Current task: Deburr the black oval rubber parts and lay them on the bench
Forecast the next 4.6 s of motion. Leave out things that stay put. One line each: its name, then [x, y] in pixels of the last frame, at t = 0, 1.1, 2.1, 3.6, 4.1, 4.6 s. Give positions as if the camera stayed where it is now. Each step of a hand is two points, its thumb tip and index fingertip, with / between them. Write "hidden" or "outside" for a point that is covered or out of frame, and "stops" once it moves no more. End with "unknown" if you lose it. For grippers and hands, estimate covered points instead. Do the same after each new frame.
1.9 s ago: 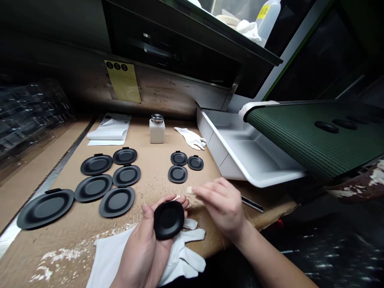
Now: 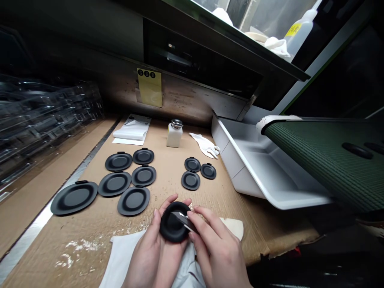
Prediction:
black oval rubber part: [175, 222] [176, 222] [177, 224] [208, 184] stops
black oval rubber part: [358, 150] [358, 150] [358, 150] hidden [300, 169] hidden
cream half-round sponge pad: [233, 229] [233, 229] [233, 229] [233, 229] [233, 229] [225, 234]
slim metal utility knife: [187, 222] [181, 223] [226, 203] [248, 211] stops
right hand: [199, 233]/[190, 214] [191, 231]/[182, 216] [232, 210]/[224, 200] [348, 128]/[349, 120] [300, 183]/[295, 142] [222, 259]/[215, 227]

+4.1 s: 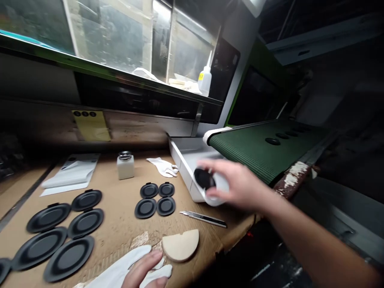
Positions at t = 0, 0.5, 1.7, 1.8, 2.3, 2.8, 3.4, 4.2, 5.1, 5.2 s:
black oval rubber part: [204, 178] hidden [123, 265] [123, 265] [124, 266] [122, 267] [123, 265] [124, 267] [115, 279] [115, 279]
cream half-round sponge pad: [181, 246] [175, 252] [146, 255] [145, 245] [151, 255] outside outside outside [117, 244] [118, 246]
right hand: [209, 187]/[201, 160] [170, 282]/[161, 252] [144, 261]/[134, 255] [146, 250]/[136, 244] [147, 252]/[137, 247] [147, 281]/[134, 275] outside [129, 286]/outside [112, 255]/[111, 244] [119, 248]/[116, 238]

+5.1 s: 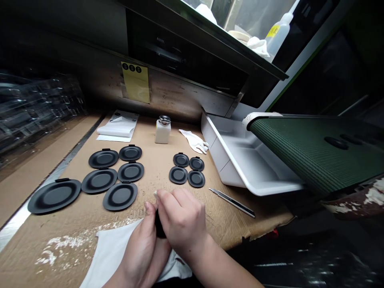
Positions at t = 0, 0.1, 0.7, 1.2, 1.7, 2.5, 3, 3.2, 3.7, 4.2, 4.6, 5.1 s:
black oval rubber part: [161, 224] [161, 224] [166, 209] [166, 215] [168, 219] [169, 218] [169, 218] [169, 218] [172, 219] [166, 219] stops
cream half-round sponge pad: [157, 195] [159, 198] [151, 216] [165, 229] [169, 233] [181, 215] [199, 204] [186, 221] [180, 233] [199, 216] [211, 222] [205, 223]
slim metal utility knife: [233, 202] [233, 202] [233, 202] [233, 202] [233, 202] [233, 202] [233, 202] [233, 202] [233, 202] [233, 202] [224, 198] [234, 204]
left hand: [157, 205]/[168, 195] [152, 204]/[168, 194] [147, 203]/[169, 197] [148, 202]/[172, 198] [150, 201]/[174, 200] [156, 202]/[174, 199] [157, 201]/[174, 196] [154, 200]/[174, 197] [159, 202]/[177, 198] [146, 202]/[167, 196] [146, 202]/[169, 195] [148, 203]/[175, 198]
right hand: [160, 204]/[158, 195] [167, 200]/[164, 191] [160, 225]/[152, 215] [168, 225]/[165, 216] [175, 233]/[170, 226] [185, 224]/[177, 215] [208, 207]/[201, 199] [198, 221]/[187, 215] [191, 228]/[181, 224] [208, 223]/[202, 214] [224, 199]/[221, 194] [206, 228]/[200, 212]

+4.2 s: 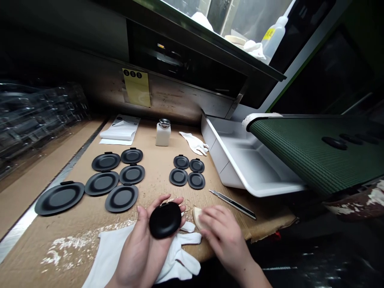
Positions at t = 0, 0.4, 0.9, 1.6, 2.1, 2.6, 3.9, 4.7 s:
cream half-round sponge pad: [199, 217] [211, 223] [204, 224] [184, 212] [179, 207] [178, 221] [215, 216] [200, 226]
slim metal utility knife: [233, 204] [223, 199] [234, 205] stops
left hand: [145, 203]/[166, 197] [145, 203]/[168, 196] [147, 204]/[174, 199] [162, 204]/[175, 198] [163, 204]/[174, 198] [157, 204]/[171, 198] [152, 202]/[174, 198] [154, 205]/[173, 199]
right hand: [207, 224]/[201, 215] [224, 200]/[221, 195] [205, 229]/[199, 213] [184, 212]/[177, 206] [183, 212]/[174, 205] [183, 220]/[176, 209] [229, 233]/[215, 242] [206, 234]/[200, 224]

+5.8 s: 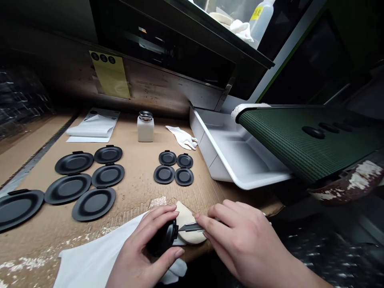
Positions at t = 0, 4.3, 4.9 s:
black oval rubber part: [163, 238] [126, 162] [126, 162]
black oval rubber part: [313, 132] hidden [145, 220]
slim metal utility knife: [193, 227] [213, 188] [147, 216]
right hand: [211, 227]/[198, 220] [217, 190]/[212, 186] [158, 224]/[146, 205]

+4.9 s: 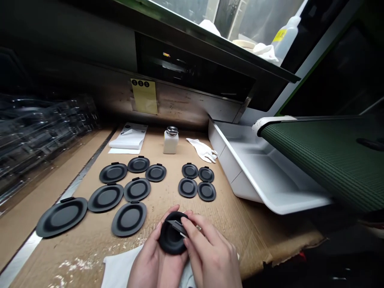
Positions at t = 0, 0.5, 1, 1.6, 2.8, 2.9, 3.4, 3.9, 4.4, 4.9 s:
black oval rubber part: [174, 233] [173, 233] [174, 232] [174, 233] [168, 230] [170, 236] [178, 241] [183, 240] stops
cream half-round sponge pad: [234, 254] [234, 254] [234, 254] hidden [211, 238] [223, 236] [197, 267] [202, 257] [213, 235] [190, 266]
slim metal utility knife: [181, 230] [179, 231] [179, 231] [186, 231] [256, 221] stops
left hand: [167, 225]/[175, 207] [166, 226]/[175, 208] [167, 225]/[174, 207] [167, 224]/[175, 208] [158, 222]/[178, 214] [164, 221]/[178, 217] [166, 222]/[182, 213] [169, 220]/[185, 216] [171, 219]/[186, 214] [173, 220]/[187, 214]
right hand: [190, 239]/[178, 219] [190, 239]/[177, 220] [190, 240]/[179, 223] [197, 237]/[186, 221] [210, 255]/[201, 228] [223, 242]/[210, 221] [200, 277]/[189, 264] [203, 251]/[191, 244] [215, 237]/[205, 233] [195, 268]/[183, 265]

